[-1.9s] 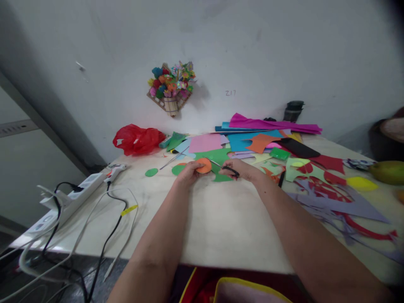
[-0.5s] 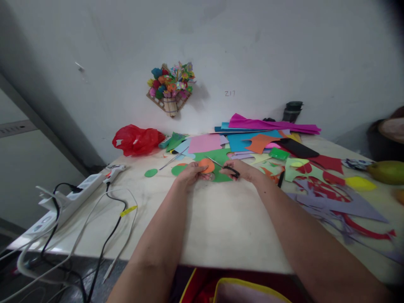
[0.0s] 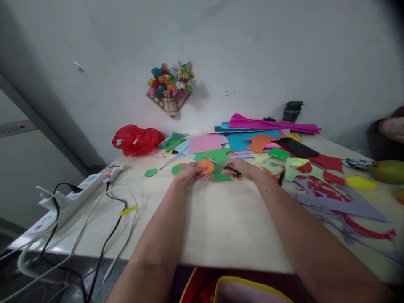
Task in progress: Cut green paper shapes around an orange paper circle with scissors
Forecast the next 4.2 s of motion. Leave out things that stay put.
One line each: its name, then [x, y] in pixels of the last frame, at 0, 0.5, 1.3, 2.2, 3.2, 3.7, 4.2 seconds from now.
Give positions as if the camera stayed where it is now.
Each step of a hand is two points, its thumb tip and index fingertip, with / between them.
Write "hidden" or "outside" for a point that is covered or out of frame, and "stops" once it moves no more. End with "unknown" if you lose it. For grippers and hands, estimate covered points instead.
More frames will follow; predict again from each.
black-handled scissors: [225, 167] [227, 169] [226, 169] [229, 170] [235, 165] [234, 165] [234, 170]
right hand: [218, 170]/[226, 172] [221, 175]/[226, 173] [220, 177]/[225, 174] [222, 178]/[228, 174] [235, 169]/[239, 167] [234, 168]/[238, 169] [227, 156]/[226, 157]

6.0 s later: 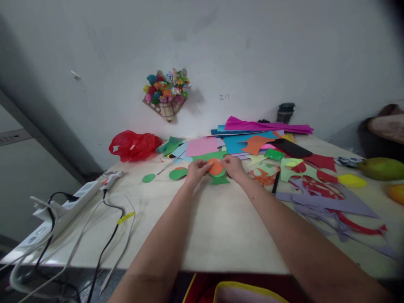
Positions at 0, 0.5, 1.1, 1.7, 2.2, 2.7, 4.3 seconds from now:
green paper circle: hidden hidden hidden [201, 169] [188, 171] [176, 174] [176, 174]
left hand: [213, 163]/[208, 165] [207, 161]/[204, 166] [210, 162]/[204, 166] [205, 161]/[202, 163] [173, 166]/[173, 162] [205, 166]/[203, 169] [220, 169]/[219, 171]
right hand: [217, 159]/[225, 166] [211, 164]/[219, 168] [213, 165]/[216, 167] [212, 163]/[217, 167] [217, 163]/[220, 167] [224, 162]/[222, 164] unknown

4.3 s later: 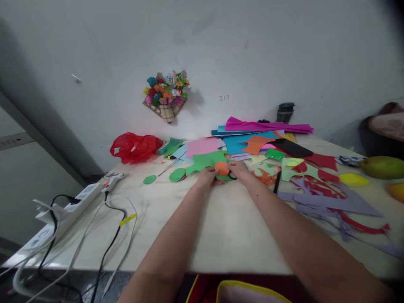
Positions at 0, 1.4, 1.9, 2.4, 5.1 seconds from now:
left hand: [221, 170]/[220, 172] [220, 170]/[211, 171] [222, 168]/[214, 168] unknown

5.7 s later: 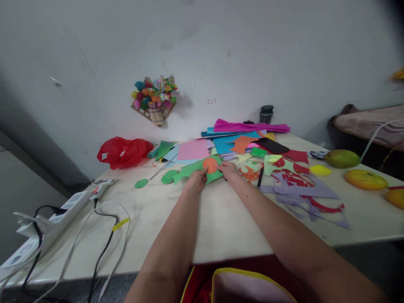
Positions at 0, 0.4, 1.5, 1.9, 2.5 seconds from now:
green paper sheet with cutouts: [198, 168] [198, 168] [197, 169] [205, 165] [207, 166]
right hand: [214, 164]/[223, 169] [214, 164]/[222, 169] [216, 158]/[219, 164] [216, 158]/[222, 163] [214, 158]/[219, 159]

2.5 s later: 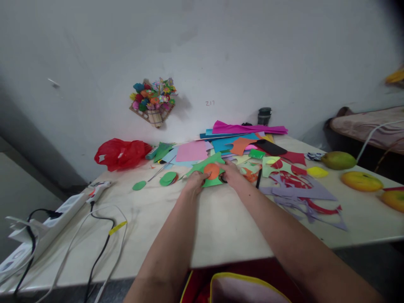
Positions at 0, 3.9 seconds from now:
black-handled scissors: [222, 177] [225, 169]
right hand: [213, 160]/[217, 161] [217, 168]/[221, 170]

